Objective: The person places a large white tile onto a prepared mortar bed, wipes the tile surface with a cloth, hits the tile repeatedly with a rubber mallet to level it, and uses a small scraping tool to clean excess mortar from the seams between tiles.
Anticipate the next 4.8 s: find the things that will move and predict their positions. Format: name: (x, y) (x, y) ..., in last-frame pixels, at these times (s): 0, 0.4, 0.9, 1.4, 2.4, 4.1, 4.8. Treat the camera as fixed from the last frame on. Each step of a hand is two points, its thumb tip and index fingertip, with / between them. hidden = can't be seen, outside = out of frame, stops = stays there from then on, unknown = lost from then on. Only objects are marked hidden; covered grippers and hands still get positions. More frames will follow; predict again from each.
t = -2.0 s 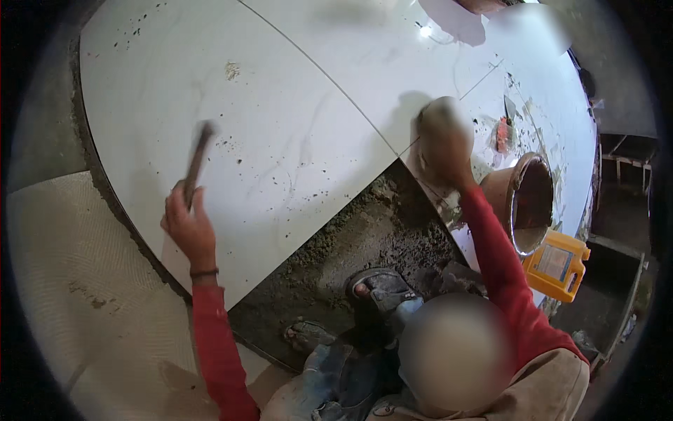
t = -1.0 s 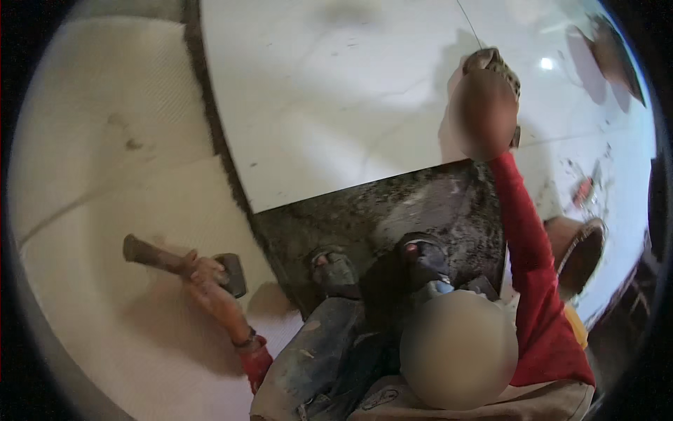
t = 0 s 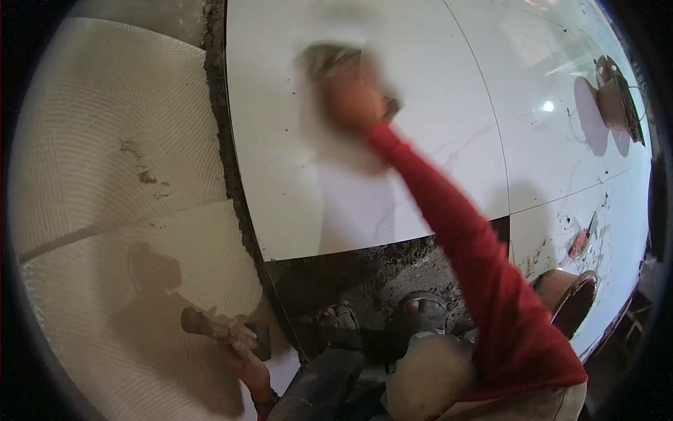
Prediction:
dirty brown cloth: (342, 76) (374, 148) (266, 69) (269, 306) (317, 201) (520, 252) (541, 217)
rubber mallet: (226, 329) (232, 313) (237, 341) (232, 349) (232, 319) (361, 208) (321, 234)
left hand: (229, 338)/(235, 328) (239, 323)/(242, 301) (246, 344)/(250, 331) (241, 359)/(241, 332) (234, 330)/(230, 291) (378, 225)/(363, 183) (336, 249)/(329, 209)
right hand: (330, 99)/(333, 76) (382, 168)/(375, 142) (266, 79)/(263, 60) (271, 292)/(265, 279) (315, 228)/(307, 213) (499, 262)/(509, 258) (536, 233)/(541, 213)

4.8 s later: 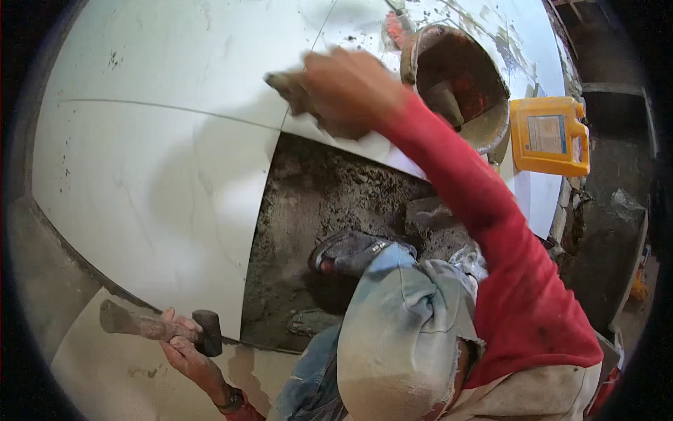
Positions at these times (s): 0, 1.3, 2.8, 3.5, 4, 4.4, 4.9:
dirty brown cloth: (300, 93) (396, 112) (200, 218) (299, 105) (173, 91) (133, 95) (378, 130)
rubber mallet: (168, 329) (197, 319) (168, 356) (193, 385) (195, 394) (189, 381) (191, 342)
left hand: (170, 333)/(170, 310) (196, 325)/(196, 307) (168, 364)/(169, 342) (188, 388)/(194, 374) (200, 398)/(206, 387) (191, 382)/(199, 371) (187, 348)/(195, 337)
right hand: (317, 106)/(296, 91) (391, 117)/(402, 94) (200, 206)/(182, 192) (297, 122)/(285, 104) (164, 97)/(161, 86) (125, 96)/(127, 85) (381, 133)/(363, 116)

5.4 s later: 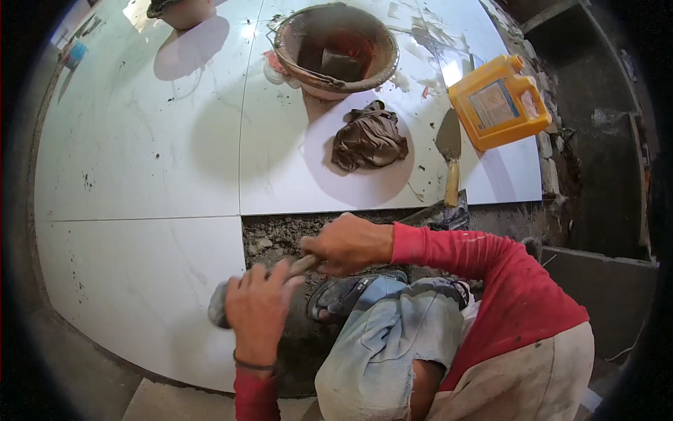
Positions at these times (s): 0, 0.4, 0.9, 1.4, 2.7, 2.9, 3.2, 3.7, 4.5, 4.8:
rubber mallet: (268, 282) (337, 135) (297, 132) stops
small metal scraper: (277, 25) (277, 25) (277, 25) hidden (115, 199) (110, 207) (108, 207) (134, 188) (174, 212) (180, 213)
left hand: (289, 284)/(282, 265) (313, 358)/(338, 302) (324, 417)/(366, 334) (323, 360)/(323, 302) (184, 310)/(166, 316) (186, 317)/(167, 324) (186, 316)/(167, 323) (179, 306)/(161, 311) (180, 313)/(163, 320) (178, 312)/(161, 320)
right hand: (327, 263)/(314, 250) (363, 163)/(373, 156) (377, 138)/(369, 113) outside (110, 201)/(110, 198) (109, 207)/(110, 204) (114, 208)/(116, 204) (140, 191)/(139, 188) (184, 204)/(187, 200) (193, 208)/(196, 204)

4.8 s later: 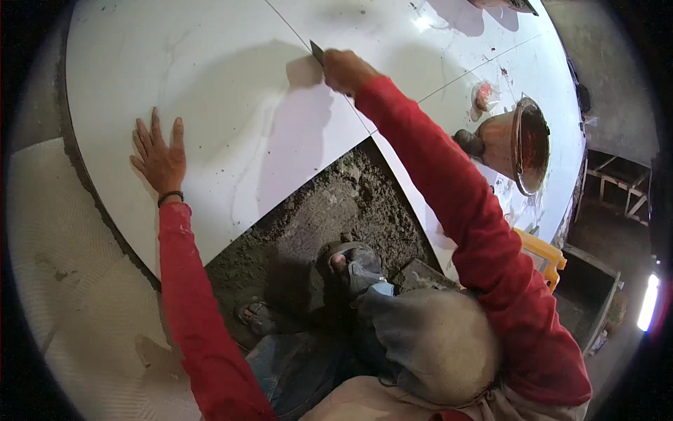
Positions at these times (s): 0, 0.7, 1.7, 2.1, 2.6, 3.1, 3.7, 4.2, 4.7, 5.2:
small metal scraper: (325, 61) (334, 73) (349, 90) (363, 101) (365, 107) (369, 111) (373, 117) (376, 119) (378, 123) (385, 131)
right hand: (329, 73)/(332, 74) (338, 84)/(340, 81) (356, 105)/(360, 105) (364, 110)/(370, 118) (369, 115)/(374, 123) (371, 119)/(380, 127) (378, 132)/(378, 132) (376, 127)/(386, 133) (377, 128)/(392, 140) (384, 141)/(393, 143)

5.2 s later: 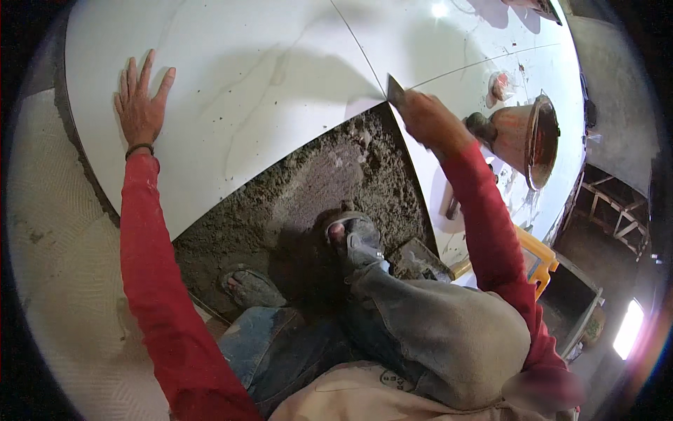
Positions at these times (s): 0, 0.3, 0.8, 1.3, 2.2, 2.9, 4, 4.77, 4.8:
small metal scraper: (400, 99) (469, 118) (461, 111) (409, 94) (398, 87) (392, 86) (411, 119) stops
clear container of red tile spacers: (501, 85) (501, 85) (501, 85) (501, 85) (501, 85) (501, 85) (490, 87) (482, 77) (483, 78)
left hand: (172, 75)/(151, 50) (192, 63)/(166, 42) (423, 162)/(424, 122) (358, 103)/(362, 70) (367, 89)/(378, 62) (372, 110)/(379, 67) (383, 113)/(365, 72) (355, 148)/(352, 126) (360, 152)/(358, 130)
right hand: (398, 108)/(407, 112) (461, 130)/(460, 128) (447, 119)/(458, 105) (391, 98)/(394, 94) (386, 94)/(386, 94) (382, 100)/(385, 104) (504, 65)/(505, 66) stops

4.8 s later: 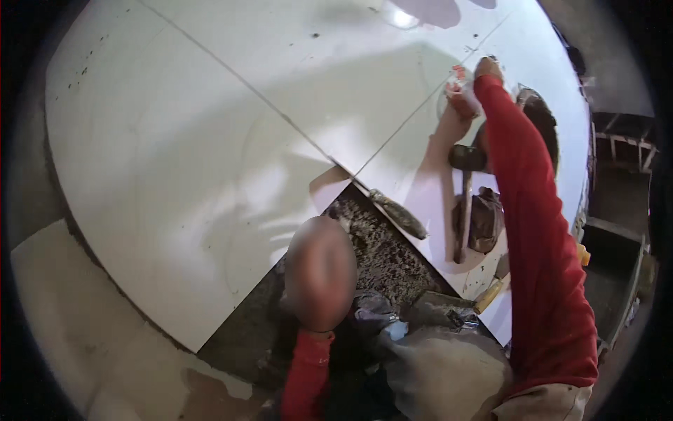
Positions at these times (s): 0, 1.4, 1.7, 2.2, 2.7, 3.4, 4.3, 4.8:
small red tile spacer: hidden (322, 146) (320, 149) (325, 153) (320, 158) (330, 162) stops
left hand: (339, 246)/(330, 226) (405, 207)/(404, 205) (414, 205)/(407, 202) (408, 208)/(394, 197) (404, 209)/(391, 198) (391, 211)/(387, 206) (172, 177)/(146, 165) (179, 173)/(149, 160)
right hand: (478, 66)/(478, 65) (340, 141)/(336, 133) (331, 139)/(330, 129) (336, 140)/(337, 133) (331, 145)/(335, 137) (430, 53)/(431, 55) (430, 18)/(427, 15) (195, 18)/(201, 16)

